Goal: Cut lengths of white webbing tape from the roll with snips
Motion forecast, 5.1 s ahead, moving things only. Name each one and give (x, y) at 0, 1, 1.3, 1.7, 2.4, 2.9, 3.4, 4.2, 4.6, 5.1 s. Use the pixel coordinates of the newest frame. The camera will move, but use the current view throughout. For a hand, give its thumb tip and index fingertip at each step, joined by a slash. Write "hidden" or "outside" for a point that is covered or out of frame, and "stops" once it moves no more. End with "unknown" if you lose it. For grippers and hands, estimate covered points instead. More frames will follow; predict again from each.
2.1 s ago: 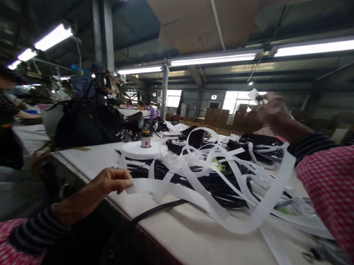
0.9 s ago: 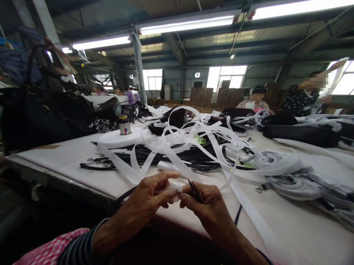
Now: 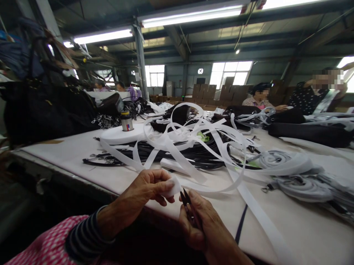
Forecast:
black thread snips: (189, 207) (187, 209) (185, 208) (185, 207) (179, 209) (177, 212) (181, 203) (173, 215) (173, 218) (171, 213)
white webbing tape from the roll: (174, 187) (174, 194) (173, 198) (173, 199) (168, 202) (166, 204) (167, 206) (162, 203) (159, 199) (159, 206)
left hand: (178, 182)/(174, 189) (178, 188)/(174, 195) (177, 194)/(172, 199) (178, 197)/(173, 202) (170, 199)/(167, 201) (167, 200)/(165, 201) (165, 201)/(164, 202) (163, 200)/(162, 199) (160, 198)/(160, 197) (161, 206)/(162, 204)
right hand: (188, 188)/(180, 206) (185, 190)/(179, 206) (183, 190)/(177, 206) (182, 189)/(174, 204) (177, 194)/(167, 207) (177, 197)/(169, 213) (180, 191)/(176, 204) (176, 197)/(169, 217) (174, 202)/(170, 224) (171, 196)/(169, 214)

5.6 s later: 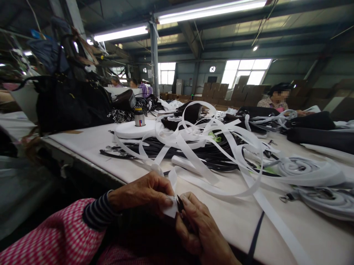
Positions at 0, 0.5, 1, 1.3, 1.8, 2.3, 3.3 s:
black thread snips: (182, 210) (183, 209) (183, 209) (183, 207) (192, 197) (193, 193) (222, 104)
white webbing tape from the roll: (170, 205) (171, 205) (171, 205) (171, 206) (175, 204) (174, 201) (187, 164)
left hand: (173, 203)/(173, 205) (175, 201)/(173, 206) (175, 201)/(174, 206) (174, 204)/(172, 208) (178, 196)/(177, 200) (179, 196)/(184, 182) (192, 160)/(186, 160)
right hand: (183, 194)/(181, 210) (184, 195)/(183, 210) (184, 195)/(184, 210) (184, 194)/(184, 208) (185, 198)/(186, 200) (181, 200)/(176, 192) (213, 105)/(211, 111)

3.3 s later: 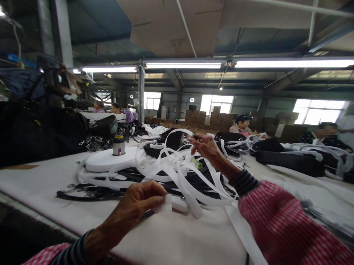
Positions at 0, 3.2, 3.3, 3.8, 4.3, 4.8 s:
black thread snips: (196, 138) hidden hidden hidden (156, 189) (142, 244)
white webbing tape from the roll: (165, 204) (74, 216) (75, 216) (75, 197) (109, 190) (132, 209)
left hand: (169, 199)/(165, 199) (69, 200)/(56, 205) (69, 200)/(58, 204) (63, 192)/(56, 197) (103, 189)/(101, 194) (133, 206)/(130, 214)

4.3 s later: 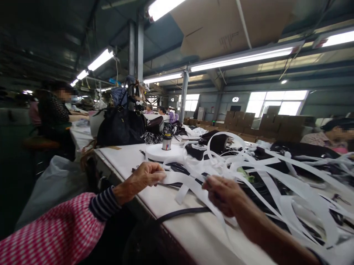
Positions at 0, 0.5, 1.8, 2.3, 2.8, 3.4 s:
black thread snips: (212, 190) (204, 237) (196, 218) (196, 217) (199, 215) (253, 225)
white webbing tape from the roll: (170, 177) (191, 200) (187, 211) (187, 211) (187, 212) (179, 210)
left hand: (168, 175)/(164, 179) (193, 198)/(189, 204) (192, 204)/(188, 215) (194, 203)/(187, 215) (194, 203)/(188, 213) (187, 206)/(179, 214)
right hand: (207, 171)/(206, 187) (204, 214)/(195, 230) (196, 203)/(194, 222) (196, 203)/(197, 224) (198, 196)/(197, 215) (256, 229)/(258, 231)

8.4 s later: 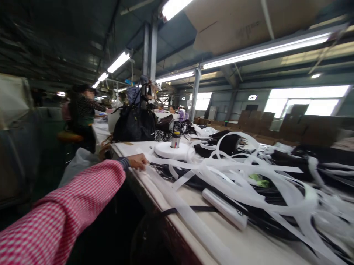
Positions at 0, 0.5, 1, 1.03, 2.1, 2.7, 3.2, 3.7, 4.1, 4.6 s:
black thread snips: hidden hidden (255, 197) (239, 209) (198, 230) (196, 227) (194, 224) (192, 220) (191, 217) (212, 198)
white webbing tape from the roll: (152, 173) (156, 159) (181, 184) (183, 185) (190, 211) (187, 210) (187, 212) (185, 211) (184, 210) (183, 207)
cut length of white webbing: hidden hidden hidden hidden hidden hidden hidden (236, 249) (234, 248) (201, 186)
left hand: (149, 170)/(143, 170) (154, 156)/(149, 158) (181, 188)/(176, 190) (183, 190)/(178, 192) (194, 218)/(189, 223) (194, 216)/(188, 222) (192, 218)/(187, 224) (193, 213)/(185, 221) (188, 215)/(182, 220) (190, 207)/(184, 211)

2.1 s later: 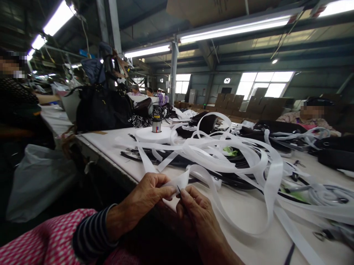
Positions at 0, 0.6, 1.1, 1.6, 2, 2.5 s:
black thread snips: (183, 199) (181, 197) (179, 195) (177, 193) (175, 191) (194, 171)
cut length of white webbing: hidden hidden hidden (214, 205) (212, 205) (184, 163)
left hand: (179, 190)/(174, 195) (178, 189)/(174, 195) (177, 191)/(173, 197) (178, 186)/(170, 195) (173, 190)/(168, 195) (175, 182)/(170, 187)
right hand: (180, 187)/(180, 201) (180, 188)/(179, 201) (177, 184)/(182, 199) (175, 183)/(179, 196) (173, 181)/(176, 191) (184, 167)/(190, 173)

